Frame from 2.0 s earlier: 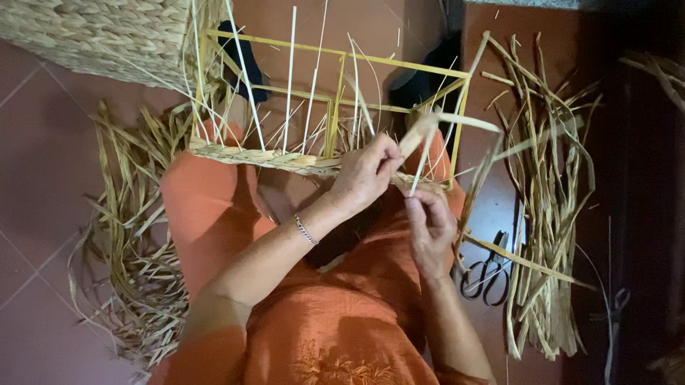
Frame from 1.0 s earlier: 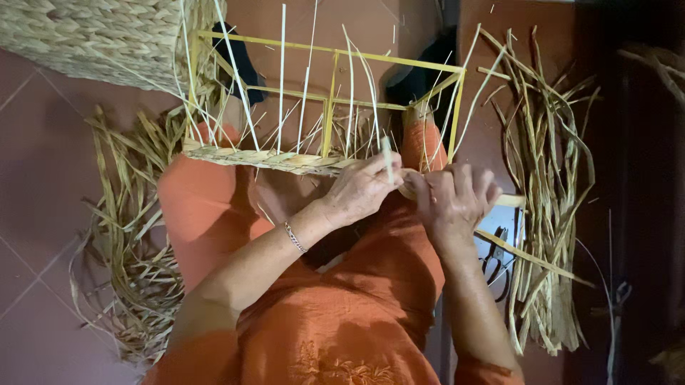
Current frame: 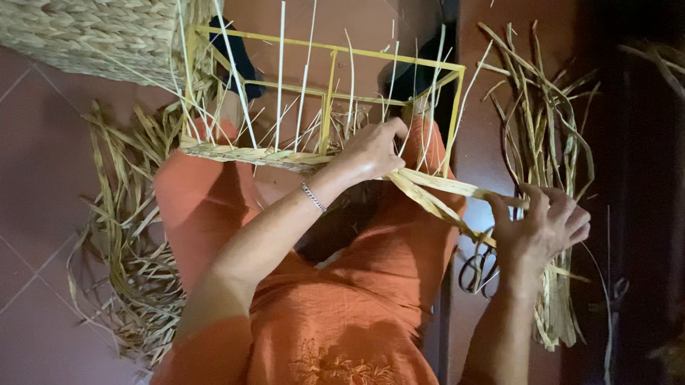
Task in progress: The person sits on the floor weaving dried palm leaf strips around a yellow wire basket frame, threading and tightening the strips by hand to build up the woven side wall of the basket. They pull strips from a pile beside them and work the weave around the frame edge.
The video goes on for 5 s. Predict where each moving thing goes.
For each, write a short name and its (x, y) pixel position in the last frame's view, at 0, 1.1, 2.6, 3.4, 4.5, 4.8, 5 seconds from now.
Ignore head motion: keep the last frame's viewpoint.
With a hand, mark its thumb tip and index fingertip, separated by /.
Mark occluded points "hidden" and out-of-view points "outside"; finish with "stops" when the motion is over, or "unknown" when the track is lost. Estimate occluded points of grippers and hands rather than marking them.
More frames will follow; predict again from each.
left hand: (397, 162)/(403, 135) (397, 185)/(415, 181) (406, 159)/(399, 153) (416, 168)/(409, 166) (408, 159)/(412, 156) (410, 177)/(407, 173) (408, 186)/(401, 183)
right hand: (495, 194)/(523, 197) (470, 217)/(472, 206) (433, 161)/(444, 135) (432, 194)/(445, 163) (496, 180)/(513, 161) (449, 184)/(464, 167) (434, 179)/(438, 163)

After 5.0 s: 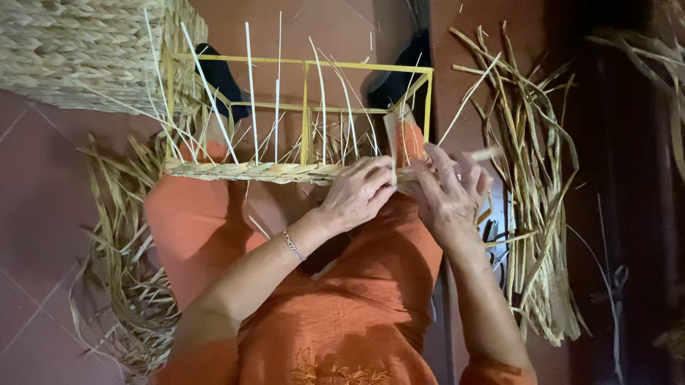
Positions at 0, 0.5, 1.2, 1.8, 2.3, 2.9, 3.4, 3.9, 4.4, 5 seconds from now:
left hand: (391, 189)/(384, 187) (385, 188)/(389, 181) (391, 162)/(387, 161) (385, 157)/(393, 158) (397, 172)/(406, 165) (416, 190)/(419, 166) (409, 157)/(404, 157) (408, 179)/(425, 165) (413, 167)/(409, 171) (402, 193)/(397, 189)
right hand: (414, 179)/(415, 164) (412, 177)/(428, 172) (458, 199)/(456, 207) (442, 236)/(434, 238) (431, 231)/(428, 226) (457, 175)/(447, 173) (433, 159)/(431, 148) (461, 171)/(488, 137) (536, 178)/(556, 163) (423, 170)/(428, 168)

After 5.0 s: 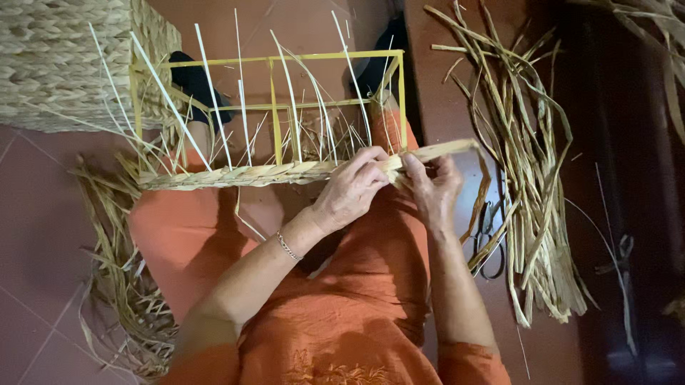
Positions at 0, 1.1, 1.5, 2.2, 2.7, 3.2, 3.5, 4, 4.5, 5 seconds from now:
left hand: (387, 181)/(381, 177) (392, 152)/(400, 148) (393, 194)/(417, 172) (396, 157)/(386, 161) (398, 164)/(390, 162) (391, 161)/(384, 149) (390, 151)/(381, 137) (391, 144)/(391, 139) (401, 153)/(397, 152) (384, 179)/(387, 160)
right hand: (409, 155)/(414, 152) (428, 209)/(431, 192) (448, 193)/(445, 186) (563, 202)/(562, 206) (648, 241)/(650, 244) (571, 88)/(589, 53) (454, 69)/(455, 42) (400, 119)/(391, 102) (402, 112)/(388, 118) (452, 133)/(449, 133)

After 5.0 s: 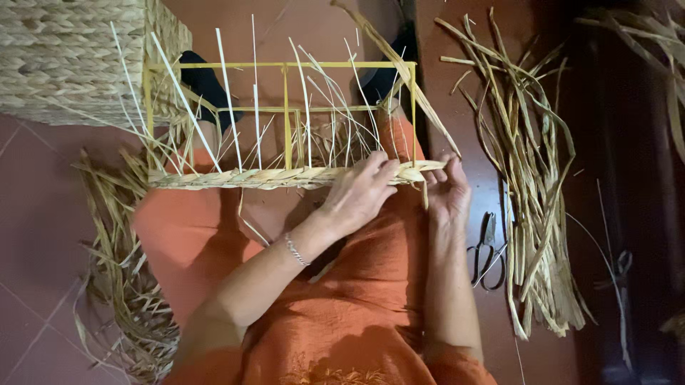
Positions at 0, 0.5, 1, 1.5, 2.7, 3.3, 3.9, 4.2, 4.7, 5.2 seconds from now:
left hand: (390, 188)/(393, 169) (388, 178)/(408, 167) (227, 192)/(226, 181) (166, 160)/(170, 159) (242, 174)/(249, 154) (265, 172)/(269, 161) (278, 177)/(279, 168) (376, 185)/(387, 176) (405, 170)/(404, 159) (409, 159)/(400, 180)
right hand: (459, 146)/(455, 145) (477, 149)/(463, 149) (535, 171)/(519, 176) (465, 157)/(454, 152) (445, 138)/(443, 145) (443, 148)/(441, 148) (443, 157)/(449, 156) (443, 162)/(445, 162) (441, 174)/(439, 175) (448, 164)/(450, 162)

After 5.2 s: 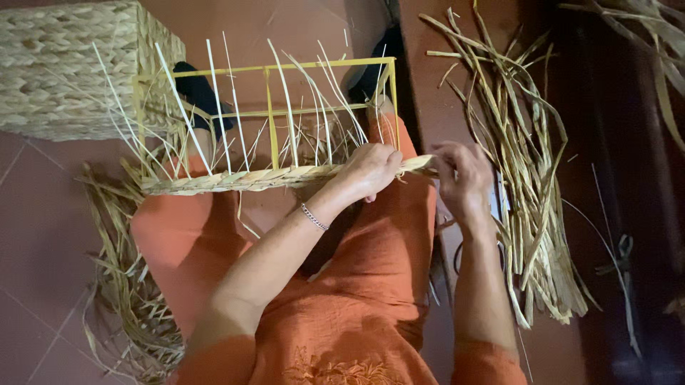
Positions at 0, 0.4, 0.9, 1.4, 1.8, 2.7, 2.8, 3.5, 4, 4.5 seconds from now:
left hand: (398, 152)/(391, 174) (412, 158)/(395, 171) (391, 125)/(378, 142) (275, 19)/(274, 37) (170, 96)/(182, 105) (187, 159)/(198, 163) (208, 165)/(219, 171) (256, 178)/(234, 170) (287, 158)/(285, 160) (284, 201)/(290, 173)
right hand: (436, 155)/(437, 152) (410, 157)/(424, 161) (432, 140)/(426, 143) (395, 109)/(401, 105) (372, 76)/(373, 73) (330, 98)/(339, 98) (344, 118)/(355, 122) (428, 154)/(428, 151) (346, 194)/(343, 179) (308, 184)/(306, 185)

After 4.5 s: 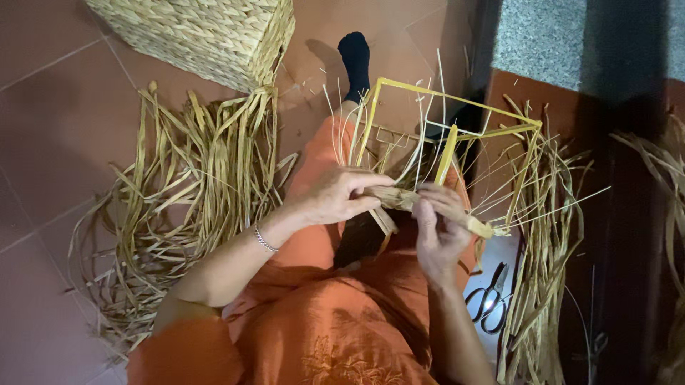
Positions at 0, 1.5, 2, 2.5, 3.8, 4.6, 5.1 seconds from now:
left hand: (375, 204)/(389, 183) (364, 182)/(366, 178) (375, 193)/(373, 189) (381, 184)/(385, 154) (383, 200)/(386, 190) (390, 204)/(395, 193) (392, 208)/(399, 194)
right hand: (421, 200)/(421, 200) (448, 232)/(434, 235) (420, 213)/(428, 209) (407, 232)/(414, 228) (411, 214)/(415, 200) (400, 224)/(412, 195) (414, 213)/(402, 189)

